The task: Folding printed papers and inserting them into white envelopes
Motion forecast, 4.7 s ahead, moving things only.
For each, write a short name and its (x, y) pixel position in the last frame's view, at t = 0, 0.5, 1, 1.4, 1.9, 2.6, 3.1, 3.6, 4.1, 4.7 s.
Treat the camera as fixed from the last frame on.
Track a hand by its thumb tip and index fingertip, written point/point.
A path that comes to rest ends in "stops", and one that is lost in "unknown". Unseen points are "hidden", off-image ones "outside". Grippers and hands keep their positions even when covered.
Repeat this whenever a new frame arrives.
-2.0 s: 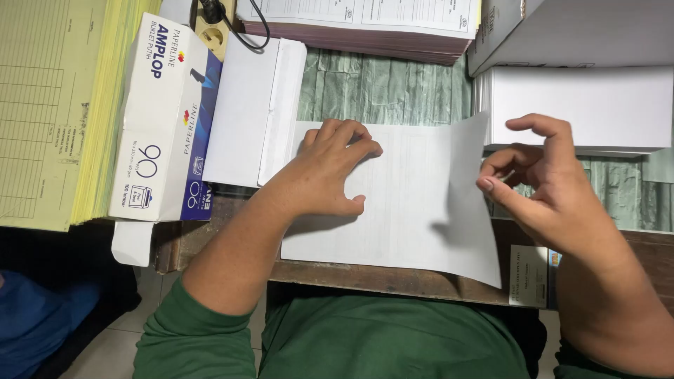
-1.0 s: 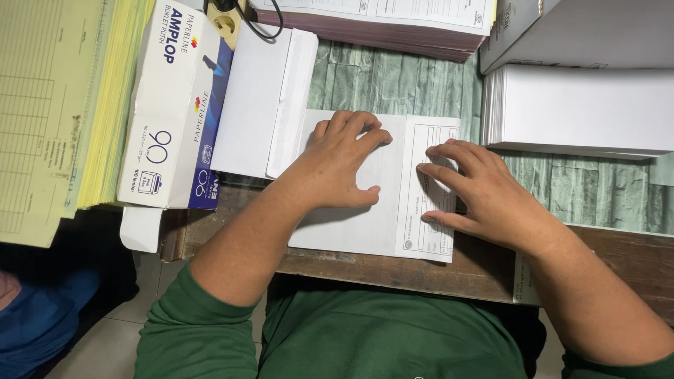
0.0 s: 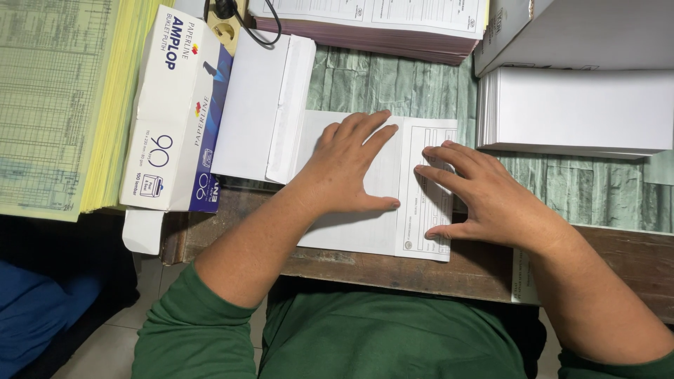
white printed form: (388, 185) (388, 186) (388, 185) (389, 187) (388, 189) (389, 187) (389, 183) (449, 142) (411, 179) (397, 183)
left hand: (397, 207)/(393, 127) (407, 235)/(414, 135) (407, 234)/(413, 136) (406, 237)/(413, 136) (410, 240)/(415, 133) (410, 235)/(415, 116) (415, 224)/(413, 106) (318, 173)/(280, 74) (381, 169)/(389, 144) (393, 187)/(406, 143)
right hand: (430, 237)/(417, 169) (429, 221)/(435, 149) (433, 239)/(444, 163) (466, 345)/(449, 277) (440, 200)/(441, 162) (436, 175)/(453, 121) (436, 191)/(470, 121) (521, 172)/(532, 147) (471, 186)/(470, 181) (438, 182)/(422, 153)

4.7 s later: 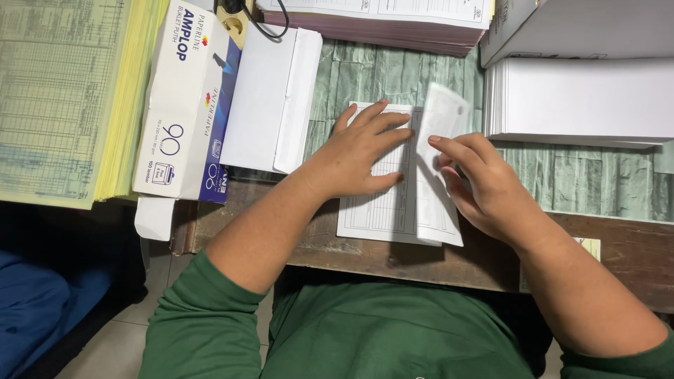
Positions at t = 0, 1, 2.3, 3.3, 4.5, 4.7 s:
white printed form: (403, 174) (399, 173) (435, 140) (392, 155) (419, 167) (419, 167)
left hand: (399, 178)/(412, 135) (406, 232)/(411, 118) (350, 113)/(381, 67) (382, 115)/(365, 93) (408, 215)/(407, 119) (408, 234)/(409, 113)
right hand: (444, 172)/(428, 142) (427, 194)/(428, 142) (485, 147)/(501, 146) (425, 174)/(421, 149) (424, 185)/(424, 144) (424, 185)/(424, 144)

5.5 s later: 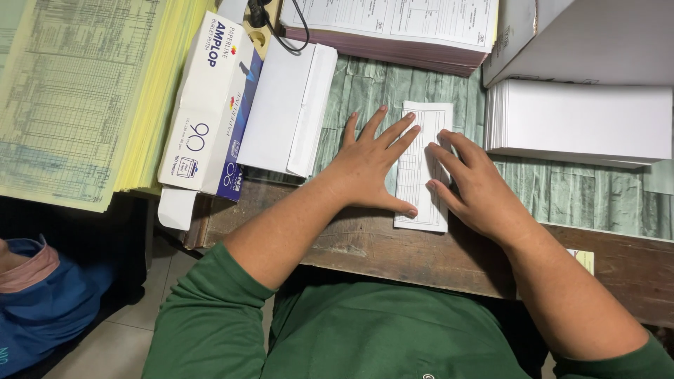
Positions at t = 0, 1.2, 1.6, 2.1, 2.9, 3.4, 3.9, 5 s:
white printed form: (423, 166) (448, 118) (433, 115) (436, 154) (405, 148) (417, 155) stops
white envelope: (589, 119) (589, 119) (589, 119) (589, 119) (589, 119) (574, 121) (555, 89) (434, 122)
left hand: (418, 218)/(416, 128) (428, 151)/(411, 101) (420, 131)/(417, 119) (400, 109)/(407, 102) (390, 162)/(380, 106) (399, 168)/(397, 140) (410, 165)/(408, 116) (366, 116)/(366, 89)
right hand: (429, 182)/(428, 146) (453, 155)/(463, 138) (444, 147)/(451, 118) (465, 147)/(458, 141) (475, 152)/(488, 140) (571, 167)/(551, 141) (575, 118)/(625, 100) (504, 125)/(536, 66)

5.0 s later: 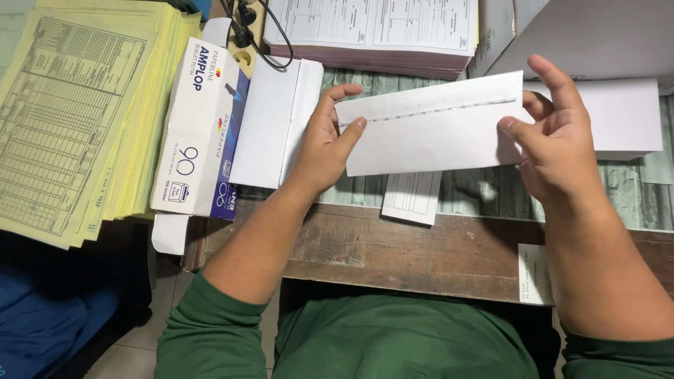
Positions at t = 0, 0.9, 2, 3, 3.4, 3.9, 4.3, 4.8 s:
white printed form: (412, 192) (412, 192) (412, 192) (412, 192) (448, 189) (466, 209) (467, 210) (473, 208)
white envelope: (432, 126) (424, 164) (400, 154) (376, 134) (370, 131) (373, 139) stops
left hand: (363, 120)/(362, 93) (373, 118)/(373, 124) (391, 155)/(365, 90) (376, 151)/(324, 74) (374, 149)/(324, 76) (388, 147)/(334, 79) stops
right hand: (505, 123)/(535, 60) (491, 134)/(488, 131) (439, 162)/(438, 151) (433, 156)/(444, 117) (417, 193)/(442, 180) (440, 230)/(447, 163) (452, 238)/(455, 163) (467, 227)/(466, 137)

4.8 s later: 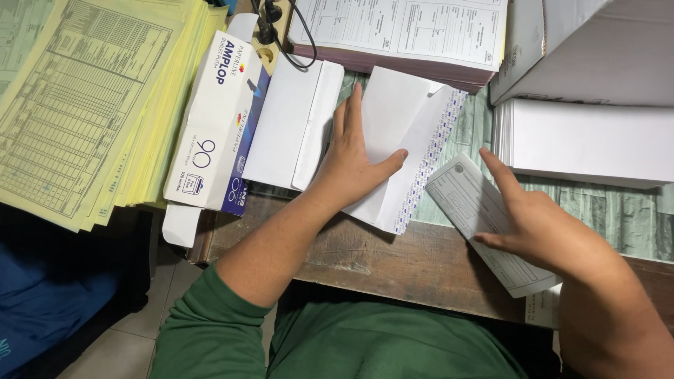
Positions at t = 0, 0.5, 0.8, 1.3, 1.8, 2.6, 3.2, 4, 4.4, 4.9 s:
white printed form: (489, 225) (549, 149) (542, 153) (468, 156) (472, 153) (464, 165) (459, 171) (461, 168) (455, 170) hidden
white envelope: (400, 147) (401, 149) (404, 150) (398, 145) (395, 143) (402, 146) (408, 146) (424, 154) (424, 157) (428, 166)
left hand: (404, 154)/(355, 84) (407, 154)/(350, 83) (412, 155)/(355, 84) (411, 154)/(356, 86) (413, 156)/(358, 85) (419, 160)/(363, 85) (427, 170)/(368, 81) (404, 146)/(401, 108) (408, 149)/(403, 111) (426, 166)/(420, 121)
right hand: (479, 243)/(484, 152) (541, 193)/(538, 153) (553, 168)/(507, 114) (468, 171)/(541, 104) (464, 173)/(517, 110) (458, 183)/(474, 132) (454, 193)/(463, 139) (458, 178)/(498, 114) (455, 180)/(472, 132) (449, 187)/(460, 135)

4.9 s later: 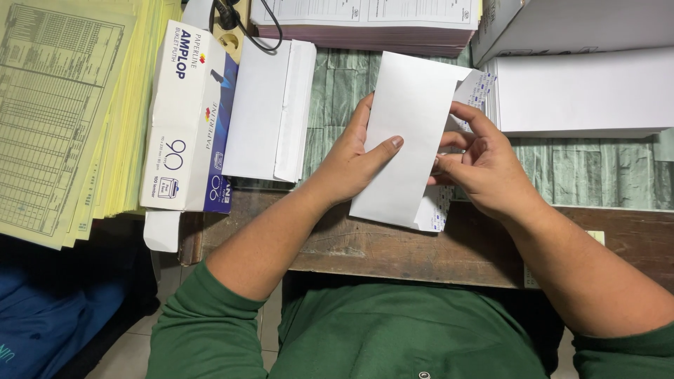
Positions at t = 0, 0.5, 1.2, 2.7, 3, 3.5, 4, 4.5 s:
white envelope: (411, 141) (405, 134) (388, 147) (231, 104) stops
white printed form: (364, 12) (364, 12) (364, 12) (364, 12) outside outside (370, 37) (387, 66)
left hand: (405, 142)/(395, 94) (399, 139)/(376, 86) (371, 113)/(382, 105) (393, 190)/(387, 199) (391, 190)/(390, 196) (388, 191)/(391, 198) (368, 124)/(367, 85) (298, 90)/(310, 95)
right hand: (434, 161)/(440, 104) (446, 147)/(472, 91) (432, 174)/(403, 137) (316, 114)/(279, 78) (410, 30)/(392, 25) (422, 29)/(401, 29) (423, 84)/(405, 85) (545, 70)/(538, 39)

